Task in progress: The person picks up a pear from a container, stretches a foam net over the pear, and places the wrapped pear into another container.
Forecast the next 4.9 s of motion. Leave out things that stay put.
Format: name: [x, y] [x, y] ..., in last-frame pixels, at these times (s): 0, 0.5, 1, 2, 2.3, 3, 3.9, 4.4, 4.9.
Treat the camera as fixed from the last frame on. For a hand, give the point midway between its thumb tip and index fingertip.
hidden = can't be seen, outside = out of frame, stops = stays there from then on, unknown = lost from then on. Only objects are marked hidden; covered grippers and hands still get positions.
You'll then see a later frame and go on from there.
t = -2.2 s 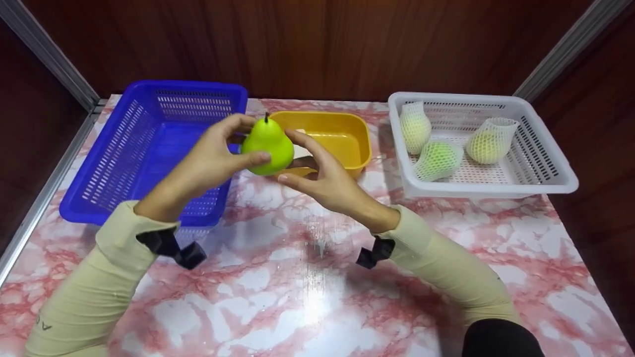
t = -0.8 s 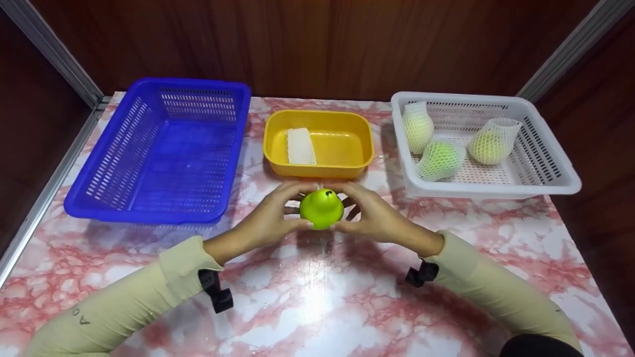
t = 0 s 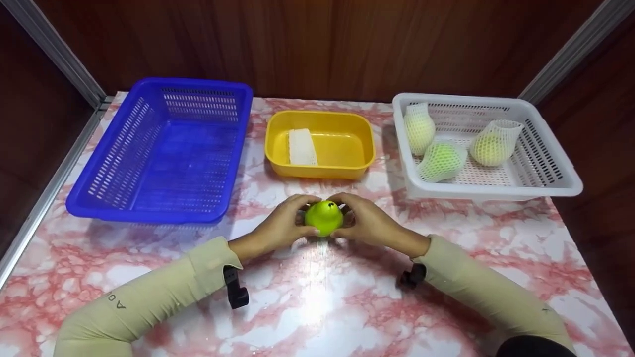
white foam net sleeve: [303, 148] [303, 148] [303, 148] [303, 148] [303, 148] [303, 148] [307, 147] [308, 140] [312, 130]
left hand: [325, 213] [325, 202] [326, 203] [311, 157] [306, 125] [299, 126] [306, 140] [306, 137] [312, 126]
right hand: [334, 215] [335, 206] [342, 195] [369, 166] stops

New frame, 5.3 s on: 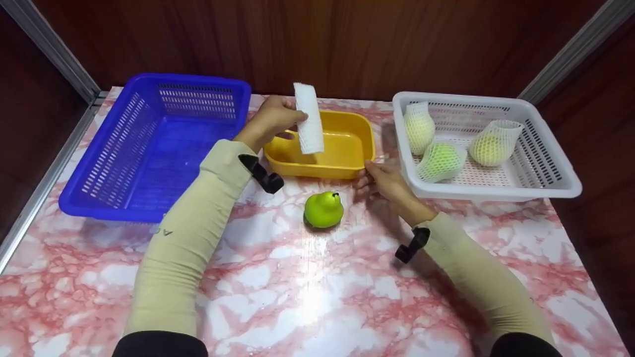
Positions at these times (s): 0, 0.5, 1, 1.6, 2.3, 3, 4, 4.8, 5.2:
white foam net sleeve: [309, 119] [320, 110] [352, 135] [364, 169] [367, 181] [349, 165] [337, 189] [332, 194] [331, 192]
left hand: [309, 113] [319, 109] [347, 141] [353, 180] [354, 167] [338, 150] [326, 176] [325, 187] [327, 198]
right hand: [367, 165] [370, 166] [361, 160] [365, 157] [361, 167] [367, 160] [351, 189] [345, 191] [344, 192]

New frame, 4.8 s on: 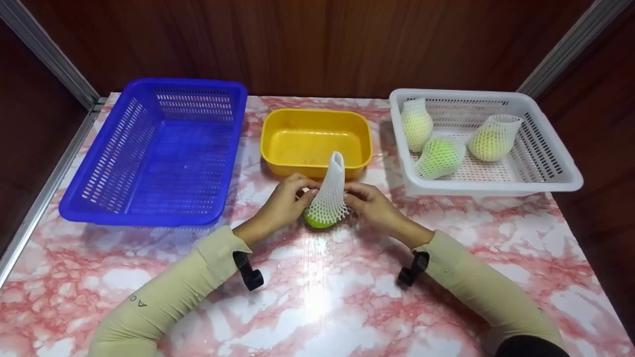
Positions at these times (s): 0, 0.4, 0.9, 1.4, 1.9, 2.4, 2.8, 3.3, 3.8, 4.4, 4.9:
green pear: [322, 211] [323, 211] [321, 212] [321, 212] [320, 213] [320, 214] [320, 213] [320, 212] [321, 214] [322, 213] [326, 199]
white foam net sleeve: [329, 193] [329, 192] [328, 195] [324, 204] [323, 205] [322, 206] [320, 208] [320, 205] [323, 210] [322, 210] [326, 194]
left hand: [324, 186] [325, 197] [325, 201] [320, 203] [316, 204] [323, 205] [319, 207] [321, 201] [324, 205] [324, 207] [324, 195]
right hand: [344, 190] [343, 192] [336, 199] [334, 205] [335, 211] [333, 209] [335, 210] [332, 207] [336, 208] [335, 207] [341, 195]

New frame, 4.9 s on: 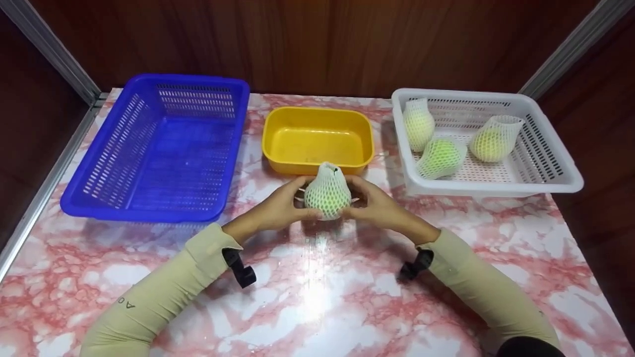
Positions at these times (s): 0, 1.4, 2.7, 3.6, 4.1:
green pear: [327, 196] [331, 185] stops
white foam net sleeve: [327, 192] [331, 181] stops
left hand: [325, 193] [321, 175] [318, 180] [316, 176] [321, 180]
right hand: [343, 193] [352, 183] [358, 178] stops

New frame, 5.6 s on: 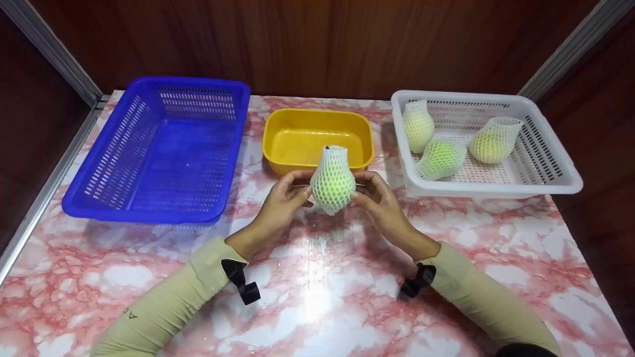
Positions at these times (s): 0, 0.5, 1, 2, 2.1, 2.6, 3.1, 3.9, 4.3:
green pear: [332, 184] [335, 184] [334, 185] [343, 200] [344, 199] [382, 166] [439, 109] [467, 86] [466, 108]
white foam net sleeve: [332, 180] [335, 181] [334, 182] [343, 199] [344, 198] [385, 163] [445, 105] [470, 82] [467, 104]
left hand: [318, 178] [324, 181] [318, 177] [335, 190] [335, 185] [338, 158] [391, 166] [417, 177] [416, 177]
right hand: [356, 183] [354, 181] [354, 182] [354, 198] [357, 197] [393, 163] [450, 105] [473, 79] [476, 99]

